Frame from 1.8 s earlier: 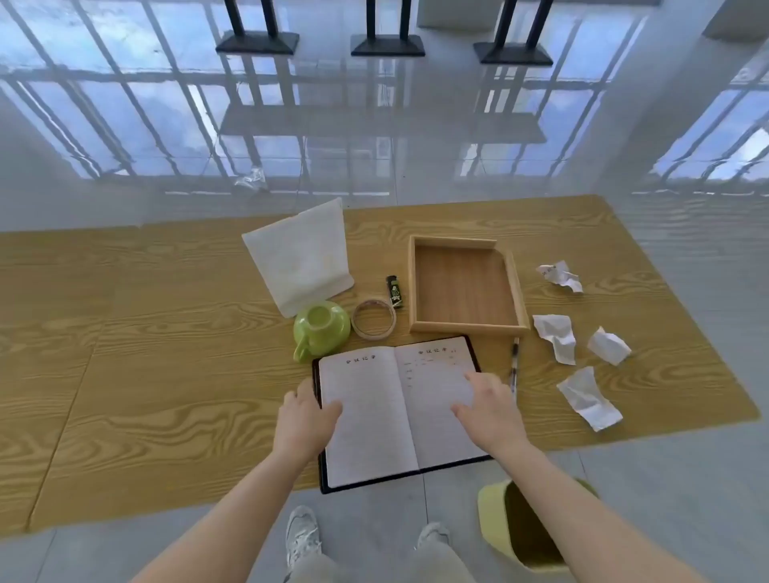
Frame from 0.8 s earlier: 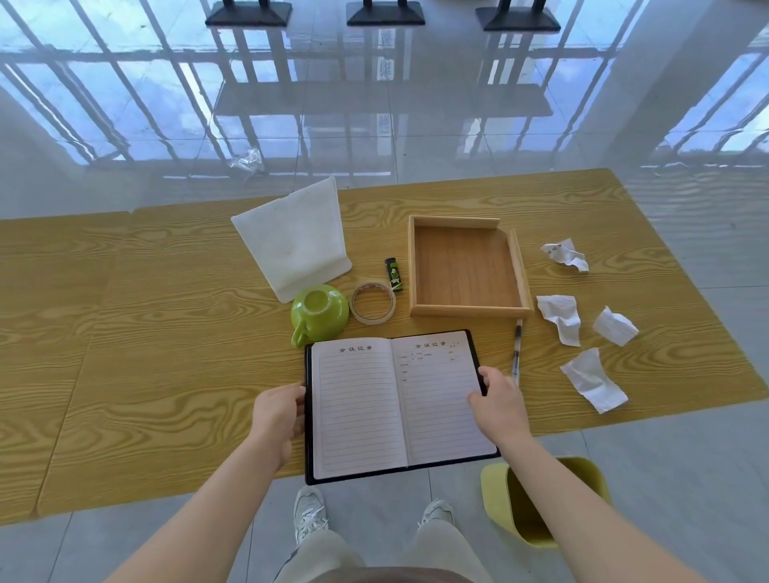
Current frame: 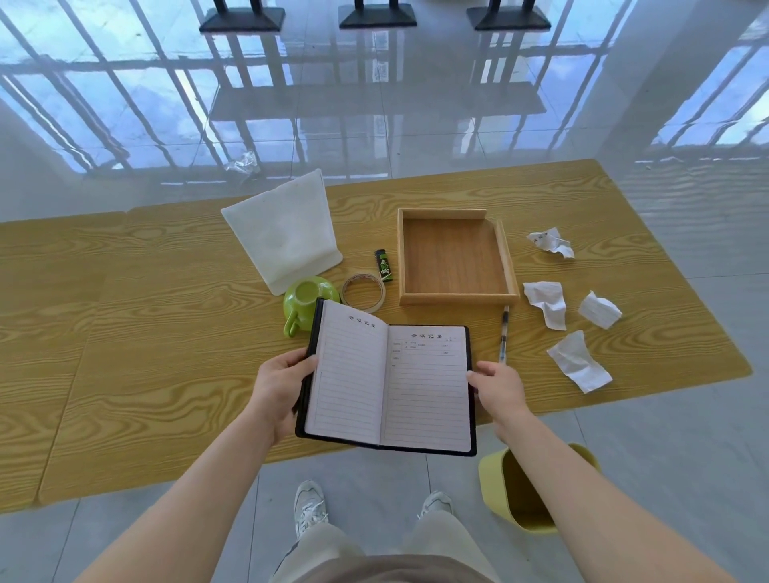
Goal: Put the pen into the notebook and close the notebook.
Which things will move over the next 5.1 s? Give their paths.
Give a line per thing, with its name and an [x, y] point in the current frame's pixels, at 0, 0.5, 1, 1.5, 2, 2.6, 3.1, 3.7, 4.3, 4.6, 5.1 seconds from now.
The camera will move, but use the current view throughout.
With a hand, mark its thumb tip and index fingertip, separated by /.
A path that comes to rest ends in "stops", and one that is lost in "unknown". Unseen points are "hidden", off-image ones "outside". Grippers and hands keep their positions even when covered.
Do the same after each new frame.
black notebook: [386, 385] [426, 389] [427, 389] [428, 381] [418, 373] [414, 370] [414, 370] [415, 372] [410, 370] [413, 371] [381, 371]
pen: [503, 335] [503, 335] [503, 335] [503, 335] [503, 335] [501, 336] [494, 353] [491, 368] [486, 371] [475, 365] [408, 356]
left hand: [321, 358]/[328, 353] [411, 359]/[410, 347] [464, 378]/[448, 374] [451, 439]/[437, 384] [408, 437]/[413, 388] [405, 444]/[405, 393] [435, 441]/[424, 394] [461, 390]/[424, 357] [433, 373]/[426, 363] [409, 362]/[410, 309] [330, 363]/[331, 315]
right hand: [468, 374]/[478, 362] [457, 374]/[458, 367] [460, 374]/[455, 370] [456, 368]/[455, 363] [460, 360]/[463, 346] [497, 358]/[512, 355] [495, 380]/[499, 374] [493, 395]/[497, 386] [488, 401]/[491, 393] [476, 395]/[476, 388] [408, 379]/[412, 374]

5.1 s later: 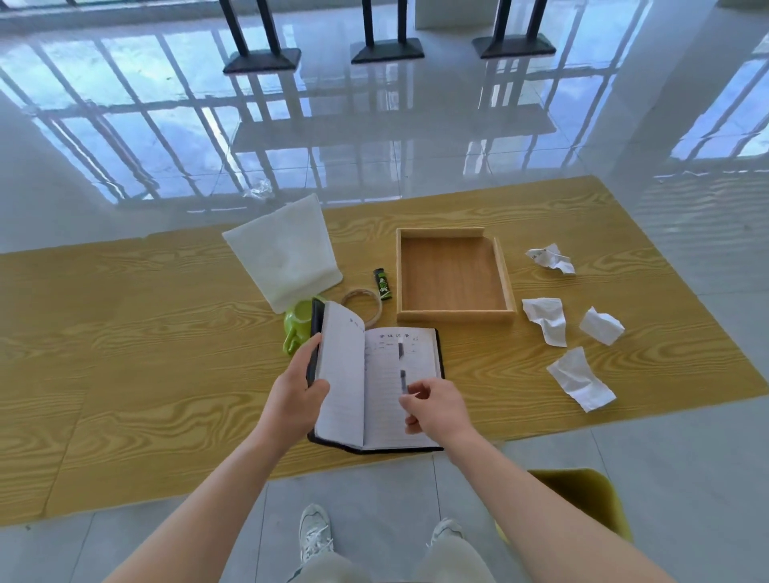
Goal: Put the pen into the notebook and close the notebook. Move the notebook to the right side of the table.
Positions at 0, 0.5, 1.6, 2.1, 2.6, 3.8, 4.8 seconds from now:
black notebook: [373, 387] [365, 387] [399, 383] [407, 382] [407, 386] [436, 377] [502, 330]
pen: [402, 373] [364, 375] hidden hidden hidden hidden hidden
left hand: [322, 379]/[323, 332] [309, 388]/[290, 338] [409, 375]/[393, 332] [443, 399]/[433, 370] [399, 418]/[393, 381] [424, 395]/[401, 355] [472, 329]/[475, 298]
right hand: [402, 396]/[406, 391] [365, 396]/[373, 384] [447, 376]/[435, 379] [438, 372]/[432, 379] [440, 388]/[447, 380] [469, 380]/[470, 370] [535, 344]/[540, 332]

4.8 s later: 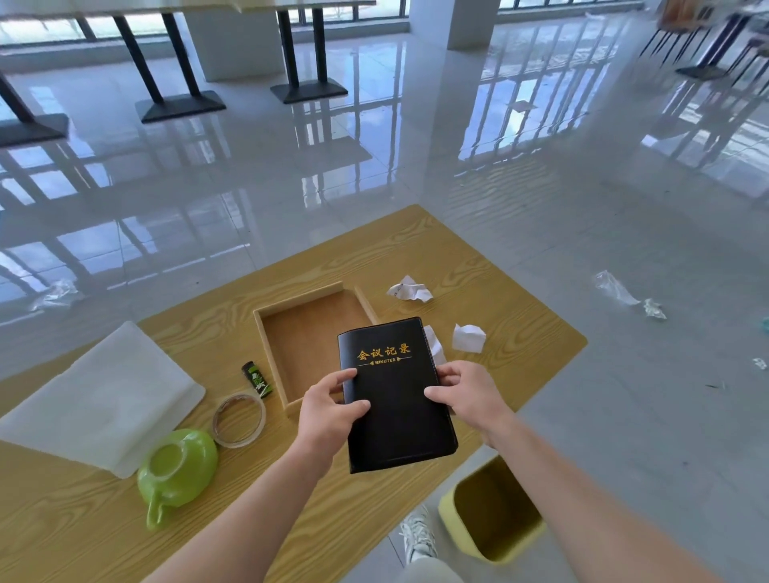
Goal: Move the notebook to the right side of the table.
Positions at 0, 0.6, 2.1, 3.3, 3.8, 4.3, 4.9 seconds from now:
black notebook: [395, 393] [476, 319] [485, 296] [458, 268] stops
left hand: [367, 403]/[359, 370] [461, 320]/[453, 294] [502, 325]/[495, 300] [482, 299]/[470, 273] [478, 296]/[465, 270] [467, 282]/[454, 262] [409, 297]/[394, 267]
right hand: [428, 392]/[427, 378] [507, 311]/[504, 304] [525, 307]/[538, 300] [492, 271]/[497, 263] [487, 269]/[492, 262] [491, 263]/[499, 257] [445, 282]/[445, 266]

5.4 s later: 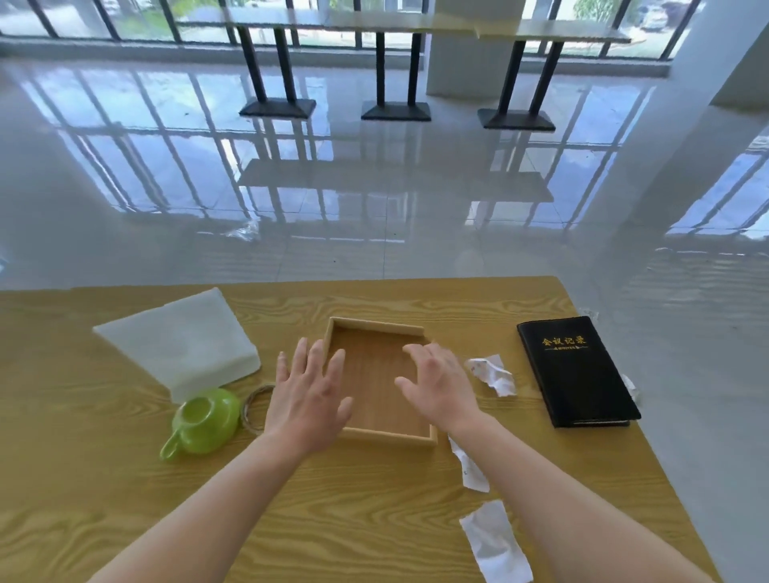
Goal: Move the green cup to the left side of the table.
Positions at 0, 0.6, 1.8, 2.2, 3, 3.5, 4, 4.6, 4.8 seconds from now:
green cup: [205, 421] [205, 421] [184, 426] [189, 445] [202, 460] [195, 454] [181, 450] [162, 442] [128, 440]
left hand: [351, 393]/[340, 345] [171, 455]/[163, 406] [147, 458]/[139, 462] [149, 474]/[155, 483] [150, 493]/[167, 498] [155, 508]/[163, 506] [66, 511]/[71, 484] [7, 497]/outside [8, 498]/outside
right hand: [398, 376]/[407, 345] [231, 422]/[250, 390] [187, 431]/[203, 401] [170, 413]/[183, 402] [199, 421]/[219, 408] [225, 448]/[223, 445] [156, 501]/[187, 501] [149, 489]/[158, 508] [118, 486]/[130, 500]

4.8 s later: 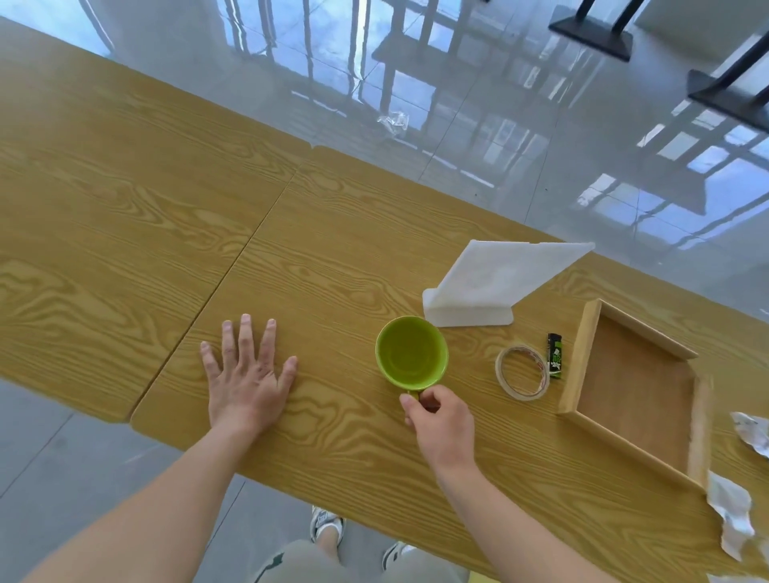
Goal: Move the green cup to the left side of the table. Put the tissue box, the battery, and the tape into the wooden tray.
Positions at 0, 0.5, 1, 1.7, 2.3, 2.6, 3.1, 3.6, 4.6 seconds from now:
green cup: [411, 352] [335, 301] [285, 287] [272, 282] [251, 284] [245, 286] stops
white plastic sign stand: [496, 279] [496, 279] [496, 279] [496, 279] [496, 279] [496, 279] [496, 279] [496, 279] [487, 297]
left hand: [291, 356]/[266, 319] [291, 357]/[265, 321] [248, 352]/[240, 332] [261, 335]/[234, 319] [232, 331]/[222, 323] [229, 332]/[218, 324] [226, 333]/[207, 320] [322, 345]/[319, 317] [460, 321]/[452, 331]
right hand: [403, 395]/[415, 415] [335, 338]/[346, 354] [272, 324]/[285, 341] [297, 285]/[305, 274] [282, 293]/[287, 279] [277, 296]/[283, 279] [278, 301]/[291, 276] [405, 338]/[413, 322] [574, 410]/[576, 411]

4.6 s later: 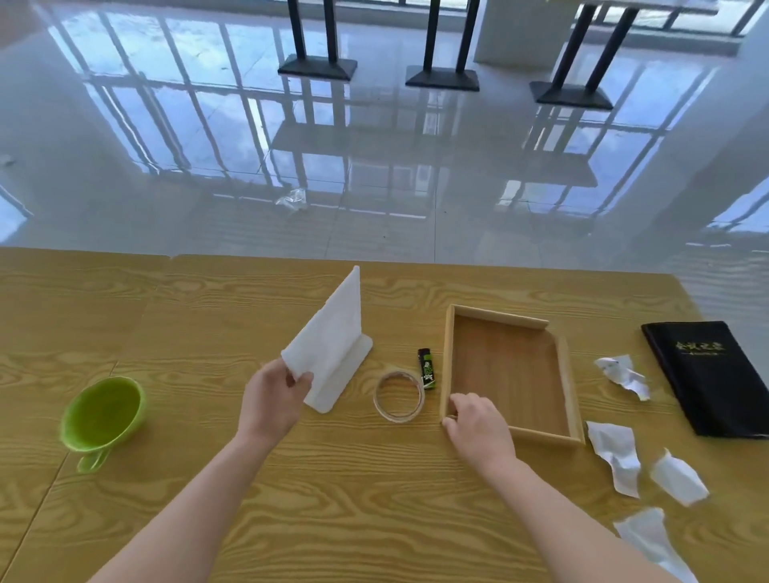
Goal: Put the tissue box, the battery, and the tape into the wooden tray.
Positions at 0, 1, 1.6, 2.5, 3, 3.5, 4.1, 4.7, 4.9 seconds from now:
white plastic sign stand: [329, 343] [323, 357] [275, 339] [196, 293] [172, 277] [161, 276] [160, 271] [139, 260] [139, 257]
wooden tray: [509, 375] [467, 396] [418, 369] [330, 314] [298, 301] [270, 307] stops
roll of tape: [399, 396] [374, 393] [331, 373] [257, 328] [234, 315] stops
black and green battery: [427, 368] [396, 354] [353, 334] [278, 293] [255, 281] [238, 276] stops
left hand: [305, 374]/[297, 386] [320, 405]/[313, 368] [272, 381]/[265, 365] [187, 330]/[181, 322] [162, 311]/[154, 307] [149, 305]/[140, 291] [125, 301]/[125, 299] [111, 288]/[111, 284] [111, 285]/[111, 279]
right hand: [445, 415]/[449, 415] [393, 434]/[401, 433] [352, 411]/[358, 411] [274, 357]/[280, 355] [250, 345]/[253, 343] [219, 283]/[229, 266] [173, 225]/[158, 210] [142, 206]/[131, 202] [142, 206]/[131, 200]

